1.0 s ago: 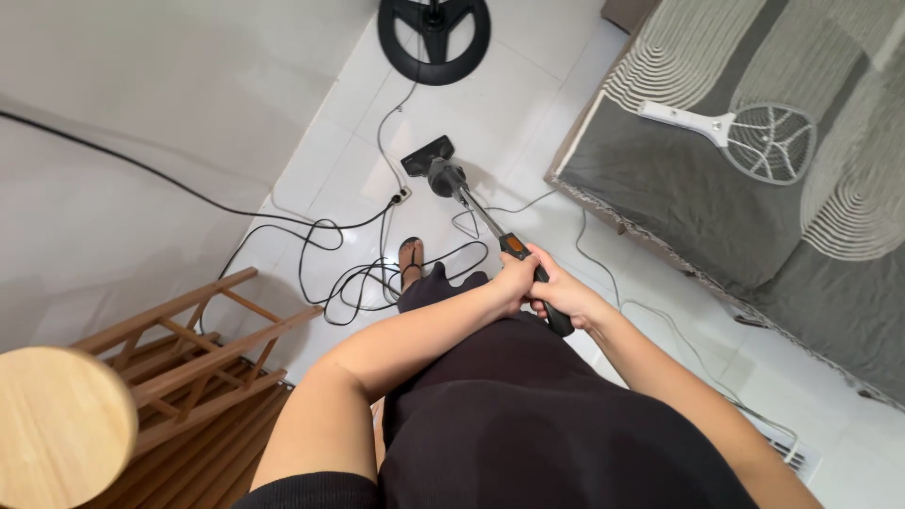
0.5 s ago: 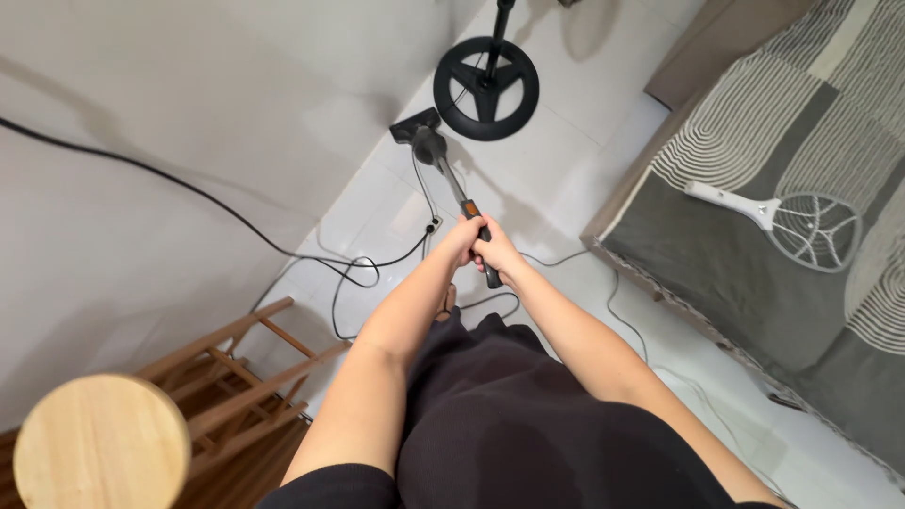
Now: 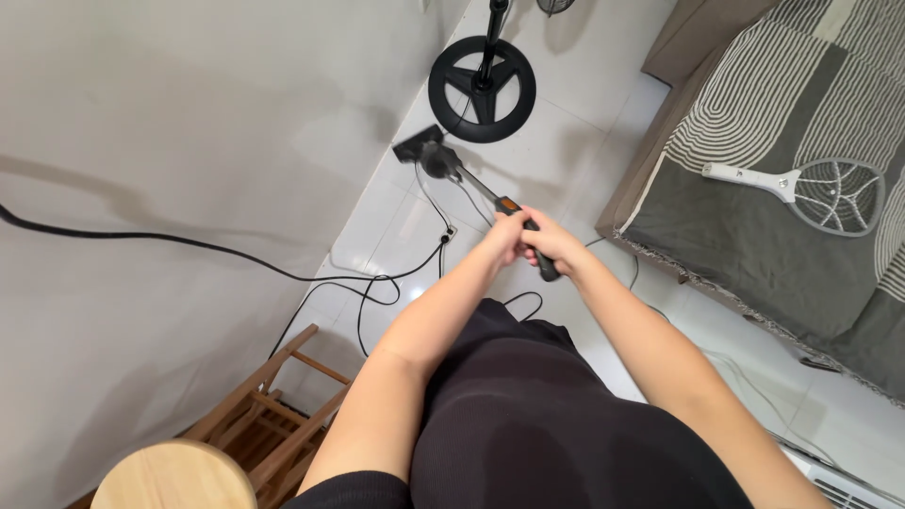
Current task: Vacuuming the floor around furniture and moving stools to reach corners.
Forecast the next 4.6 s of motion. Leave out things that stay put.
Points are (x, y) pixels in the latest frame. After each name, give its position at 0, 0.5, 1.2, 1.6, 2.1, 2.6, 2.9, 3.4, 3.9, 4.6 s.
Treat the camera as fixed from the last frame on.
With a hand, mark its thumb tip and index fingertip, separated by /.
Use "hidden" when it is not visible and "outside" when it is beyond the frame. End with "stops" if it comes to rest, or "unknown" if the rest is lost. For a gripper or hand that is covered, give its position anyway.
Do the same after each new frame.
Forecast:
black and grey stick vacuum cleaner: (477, 185) (548, 243) (587, 169) (644, 200) (634, 124) (594, 193) (568, 178) (567, 135) (623, 99) (656, 14)
left hand: (526, 211)/(524, 218) (609, 284)/(600, 291) (589, 209)/(582, 206) (680, 229)/(663, 236) (645, 165)/(633, 167) (625, 249)/(603, 255) (595, 219)/(577, 226) (580, 161)/(572, 172) (644, 131)/(626, 147) (652, 62)/(650, 83)
right hand: (520, 238)/(519, 207) (598, 309)/(590, 290) (570, 222)/(581, 209) (678, 251)/(676, 228) (629, 171)/(636, 157) (615, 264)/(628, 237) (578, 229)/(589, 212) (560, 169)/(571, 156) (634, 136)/(634, 122) (670, 51)/(671, 35)

